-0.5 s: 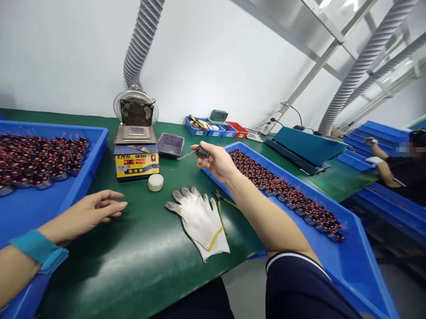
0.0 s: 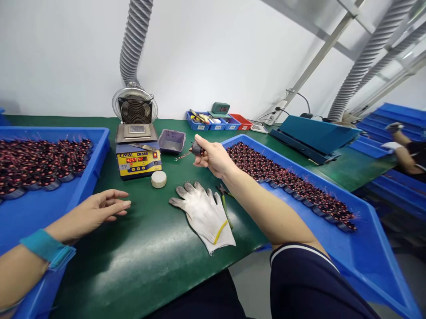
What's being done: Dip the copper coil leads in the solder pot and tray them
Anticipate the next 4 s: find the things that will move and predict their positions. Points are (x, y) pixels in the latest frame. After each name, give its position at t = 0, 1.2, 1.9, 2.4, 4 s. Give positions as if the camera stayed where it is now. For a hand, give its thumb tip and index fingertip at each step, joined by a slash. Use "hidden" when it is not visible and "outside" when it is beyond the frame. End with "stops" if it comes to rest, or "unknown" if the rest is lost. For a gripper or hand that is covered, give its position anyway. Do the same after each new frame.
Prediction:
copper coil with wire leads: (197, 148) (150, 203) (150, 203) (154, 195) (140, 114)
left hand: (132, 198)/(130, 195) (121, 197)/(120, 201) (120, 199)/(122, 203) (121, 197)/(109, 210) (121, 215)/(123, 209)
right hand: (194, 132)/(196, 152) (149, 211)/(141, 195) (149, 211)/(142, 195) (149, 206)/(146, 185) (131, 113)/(139, 119)

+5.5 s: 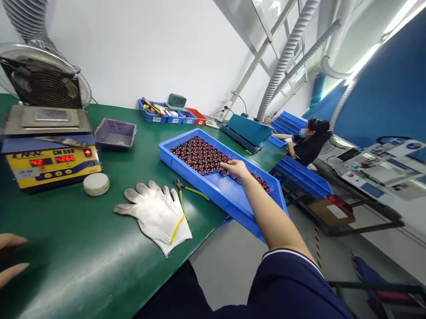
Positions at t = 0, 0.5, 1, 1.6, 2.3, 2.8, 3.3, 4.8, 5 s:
copper coil with wire leads: hidden hidden hidden outside (27, 238) (26, 235) (38, 221) (19, 233) (32, 226)
right hand: (221, 163)/(226, 166) (227, 179)/(231, 178) (42, 284)/(3, 284) (10, 257)/outside (1, 265)/outside outside outside/(9, 215) (1, 259)/outside (2, 254)/outside

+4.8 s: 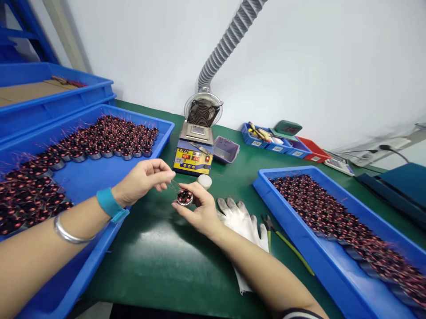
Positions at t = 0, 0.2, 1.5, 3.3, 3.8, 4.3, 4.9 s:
copper coil with wire leads: (184, 198) (186, 196) (203, 114) (357, 216) hidden hidden hidden
left hand: (178, 175)/(172, 177) (178, 177)/(170, 184) (176, 207)/(169, 203) unknown
right hand: (173, 205)/(176, 186) (174, 203)/(178, 183) (196, 115)/(204, 114) (334, 206)/(341, 206) unknown

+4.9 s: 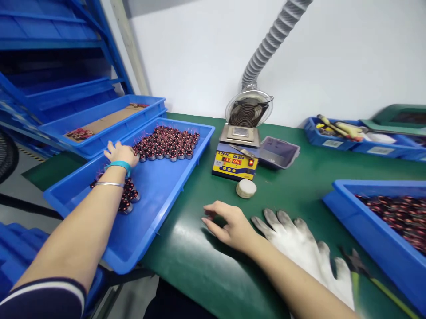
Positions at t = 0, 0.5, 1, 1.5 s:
left hand: (142, 153)/(134, 153) (223, 202)/(215, 187) (218, 182)/(202, 193) (217, 194)/(208, 189)
right hand: (205, 219)/(203, 213) (216, 204)/(218, 185) (209, 210)/(212, 191) (209, 209)/(212, 187)

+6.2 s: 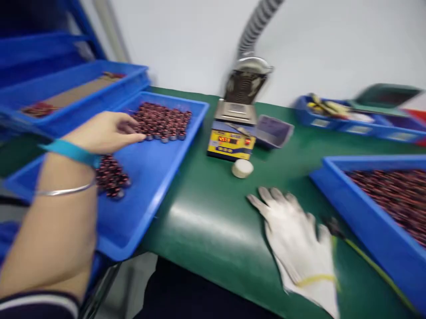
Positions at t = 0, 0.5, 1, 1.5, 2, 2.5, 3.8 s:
copper coil with wire leads: hidden hidden (159, 168) (214, 180) (215, 169) (222, 171) (220, 181)
left hand: (147, 138)/(140, 130) (133, 125)/(126, 121) (158, 152)/(166, 143) (222, 193)/(222, 186) (235, 172)/(222, 171) (231, 167)/(228, 159) (216, 170)/(204, 172)
right hand: (270, 230)/(259, 212) (127, 195)/(118, 182) (156, 179)/(157, 173) (216, 189)/(215, 162) (214, 181)/(216, 161) (223, 182)/(220, 164) (220, 195)/(213, 172)

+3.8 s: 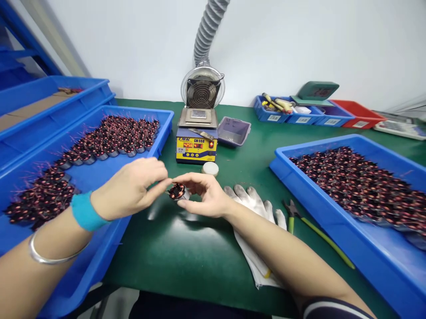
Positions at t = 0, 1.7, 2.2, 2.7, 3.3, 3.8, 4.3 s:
copper coil with wire leads: (176, 191) hidden (205, 91) (209, 88) (206, 92) (207, 90) (215, 86)
left hand: (169, 182)/(160, 185) (171, 199)/(171, 191) stops

